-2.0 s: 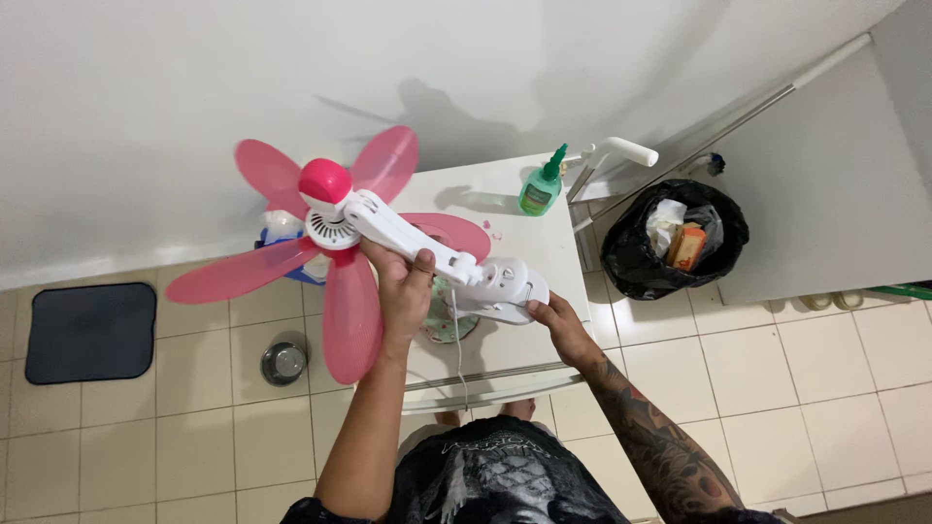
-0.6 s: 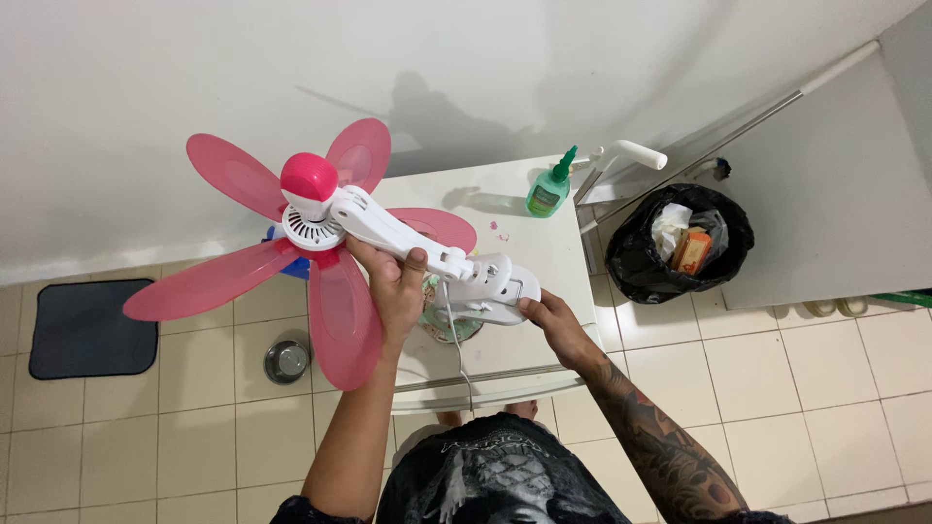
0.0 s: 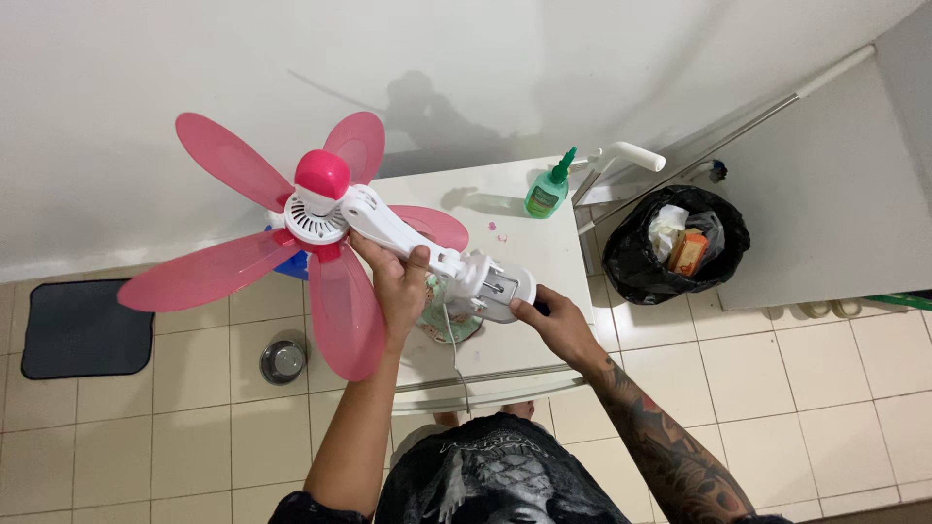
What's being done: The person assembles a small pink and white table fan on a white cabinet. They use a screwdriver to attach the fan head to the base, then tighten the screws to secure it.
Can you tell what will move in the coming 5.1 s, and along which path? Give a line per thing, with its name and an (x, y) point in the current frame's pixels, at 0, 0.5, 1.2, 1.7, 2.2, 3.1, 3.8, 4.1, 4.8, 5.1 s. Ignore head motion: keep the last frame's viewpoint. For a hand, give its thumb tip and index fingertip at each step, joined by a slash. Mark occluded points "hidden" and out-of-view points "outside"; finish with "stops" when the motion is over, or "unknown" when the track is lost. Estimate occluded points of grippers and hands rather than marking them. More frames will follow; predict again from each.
pink and white clip fan: (367, 220) (364, 241) (360, 249) (356, 250) (354, 247) (352, 247) (356, 253) (355, 254) (358, 253) (364, 248)
blue-handled screwdriver: (539, 307) (533, 319) (522, 326) stops
left hand: (423, 246)/(356, 213) (409, 252)/(360, 237) (401, 252)/(367, 240) (397, 253)/(364, 242) (398, 254)/(362, 240) (397, 256)/(360, 243) (399, 261)/(359, 248) (398, 260)/(360, 248) stops
right hand: (515, 305)/(520, 304) (506, 329)/(532, 317) (538, 334)/(535, 321) (540, 340)/(551, 324) (540, 339)/(540, 333) (537, 343)/(552, 324) (539, 339)/(557, 311) (534, 346)/(552, 318) stops

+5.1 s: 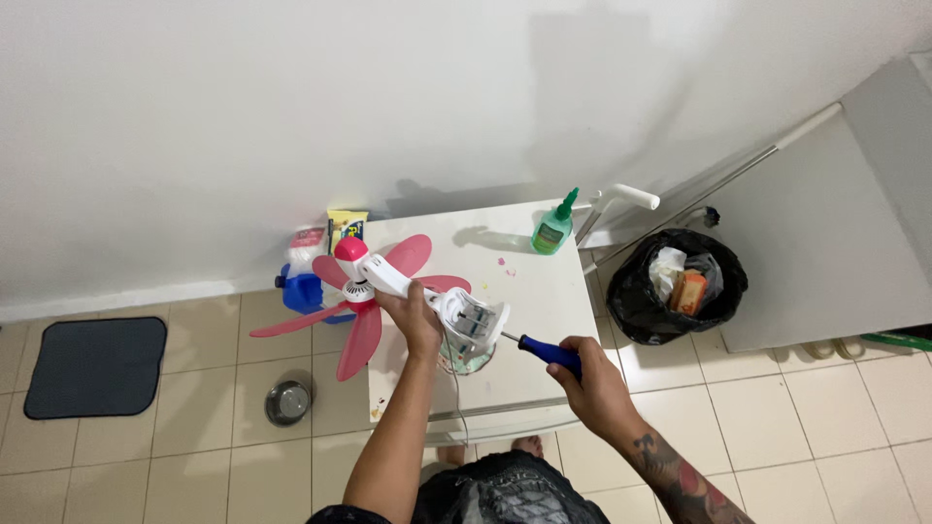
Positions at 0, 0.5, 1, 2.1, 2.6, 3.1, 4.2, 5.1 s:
pink and white clip fan: (383, 278) (387, 270) (392, 264) (390, 258) (397, 257) (393, 266) (372, 252) (369, 219)
blue-handled screwdriver: (530, 344) (528, 361) (523, 375) (534, 368) (528, 384) (534, 371) (529, 363) (520, 333)
left hand: (418, 287)/(383, 273) (425, 283)/(389, 269) (431, 278)/(396, 260) (435, 270)/(405, 255) (439, 268)/(414, 259) (433, 270)/(412, 267) (419, 256)/(379, 242) (422, 226)/(371, 210)
right hand: (550, 367)/(566, 346) (534, 385)/(543, 356) (532, 387)/(524, 384) (534, 387)/(537, 361) (532, 398)/(526, 381) (542, 388)/(537, 358) (539, 378)/(537, 362) (535, 316)/(511, 325)

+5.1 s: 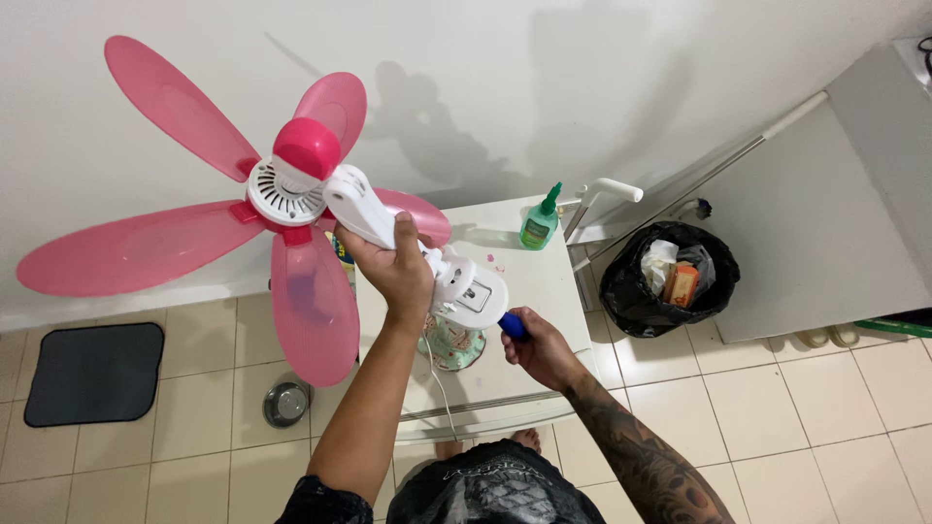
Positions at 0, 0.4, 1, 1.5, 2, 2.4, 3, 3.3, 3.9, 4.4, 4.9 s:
pink and white clip fan: (351, 210) (349, 198) (342, 212) (360, 228) (355, 246) (356, 249) (356, 247) (355, 244) (353, 242) (352, 238) (352, 233)
blue-handled screwdriver: (510, 323) (504, 318) (504, 335) (501, 350) (505, 343) (510, 338) (509, 339) (509, 342) (508, 349) (508, 352) (502, 356)
left hand: (404, 216)/(353, 201) (402, 207)/(353, 189) (391, 219)/(359, 208) (401, 233)/(378, 226) (394, 242)/(375, 241) (393, 244)/(378, 242) (393, 245)/(374, 241) (390, 244)/(373, 239) (392, 247)/(363, 233) (391, 243)/(362, 230) (398, 241)/(366, 225)
right hand: (525, 305)/(502, 315) (519, 313)/(498, 314) (504, 350)/(504, 332) (500, 363)/(504, 344) (523, 353)/(512, 340) (518, 368)/(528, 331) (519, 367)/(536, 337) (533, 348)/(520, 359) (533, 353)/(524, 368) (537, 353)/(520, 357) (529, 361)/(510, 375)

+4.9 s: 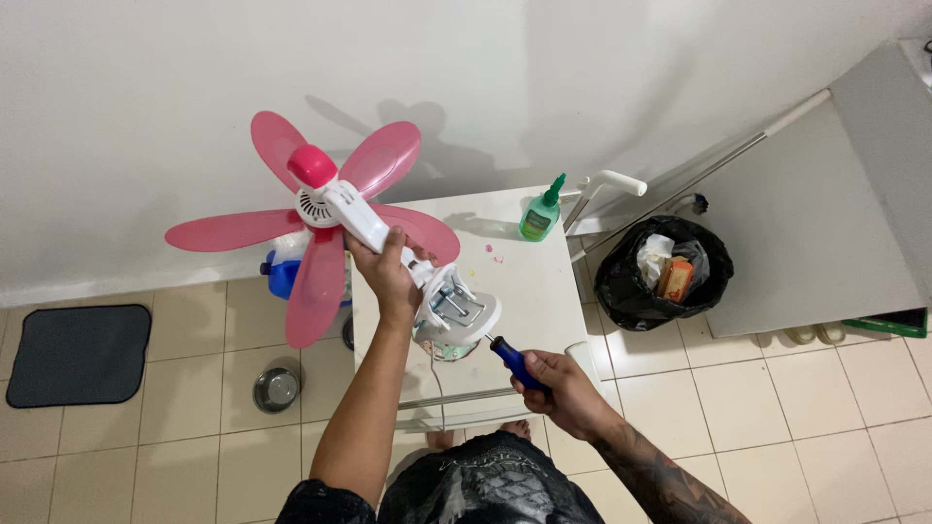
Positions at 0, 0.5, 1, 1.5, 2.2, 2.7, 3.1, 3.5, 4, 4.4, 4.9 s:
pink and white clip fan: (354, 220) (372, 227) (390, 229) (373, 246) (389, 263) (392, 256) (381, 257) (379, 251) (382, 251) (388, 246) (390, 243)
blue-handled screwdriver: (502, 348) (507, 358) (501, 369) (535, 376) (525, 292) (528, 292) (529, 305) (541, 337) (534, 329) (524, 324) (526, 322)
left hand: (401, 229)/(369, 212) (414, 239)/(386, 225) (418, 241)/(404, 234) (406, 249)/(391, 247) (421, 268)/(393, 268) (440, 281)/(437, 251) (442, 279)/(432, 254) (435, 269)/(426, 244) (437, 267)/(429, 243) (448, 274)/(438, 243) (447, 272)/(440, 243)
right hand: (529, 354)/(510, 368) (512, 365)/(508, 376) (508, 386)/(510, 402) (536, 404)/(537, 390) (493, 320)/(499, 299) (494, 319)/(503, 297) (535, 339)/(542, 312) (562, 371)/(559, 340) (550, 364)/(547, 331) (540, 354)/(536, 322) (544, 352)/(536, 321)

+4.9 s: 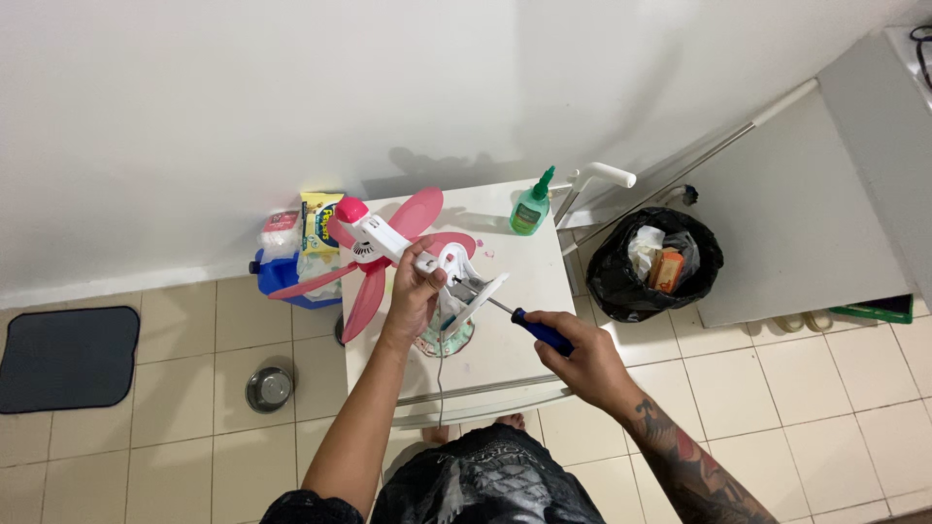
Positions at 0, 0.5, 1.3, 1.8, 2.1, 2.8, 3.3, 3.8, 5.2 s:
pink and white clip fan: (382, 242) (373, 229) (371, 228) (369, 218) (370, 211) (372, 213) (374, 242) (383, 238) (389, 254)
blue-handled screwdriver: (520, 317) (514, 323) (508, 335) (510, 339) (522, 327) (529, 337) (512, 342) (506, 351) (509, 336)
left hand: (440, 269)/(432, 240) (427, 252)/(387, 233) (427, 255)/(413, 251) (424, 254)/(401, 237) (430, 253)/(410, 228) (429, 263)/(414, 221) (413, 264)/(411, 258) (415, 268)/(419, 261) (420, 270)/(419, 271)
right hand: (538, 346)/(530, 316) (519, 354)/(518, 328) (523, 348)/(516, 337) (515, 358)/(523, 327) (533, 337)/(522, 326) (543, 323)/(522, 332) (518, 368)/(533, 342) (515, 368)/(519, 349) (524, 349)/(528, 334)

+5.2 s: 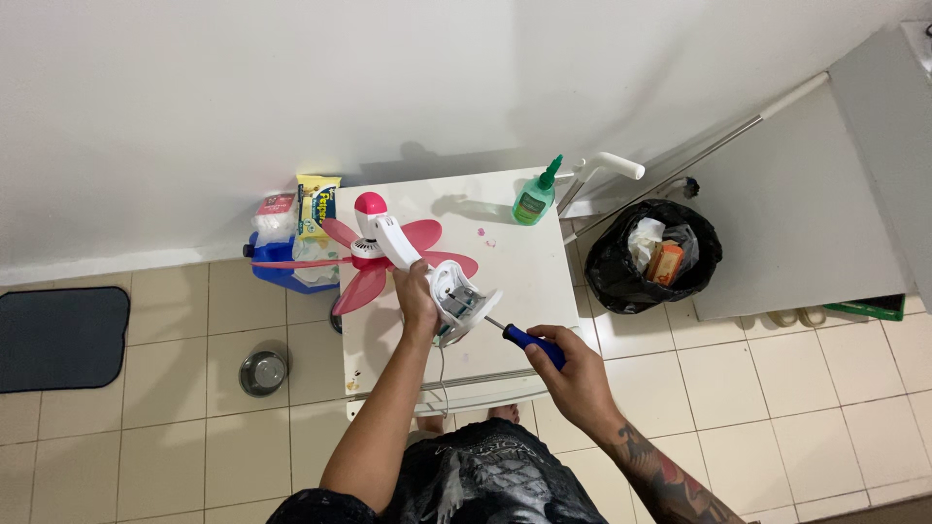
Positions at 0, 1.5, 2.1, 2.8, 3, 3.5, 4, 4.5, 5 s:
pink and white clip fan: (389, 245) (384, 242) (387, 237) (389, 235) (395, 235) (393, 227) (414, 243) (419, 246) (411, 253)
blue-handled screwdriver: (513, 333) (508, 337) (508, 338) (510, 342) (510, 348) (512, 366) (521, 320) (518, 319) (527, 319)
green patterned cloth: (444, 335) (444, 335) (444, 335) (444, 335) (444, 335) (444, 335) (452, 328) (458, 322) (464, 318)
left hand: (421, 262)/(419, 262) (422, 264)/(423, 263) (428, 265)/(426, 260) (430, 267)/(429, 263) (433, 268)/(430, 261) (430, 264)/(425, 253) (437, 288)/(429, 254) (441, 293)/(433, 262) (430, 302)/(421, 269)
right hand: (528, 347)/(532, 331) (523, 359)/(525, 338) (533, 340)/(520, 349) (517, 352)/(522, 344) (517, 354)/(516, 358) (522, 379)/(528, 374) (523, 340)/(538, 327) (518, 341)/(538, 321) (462, 316)/(488, 303)

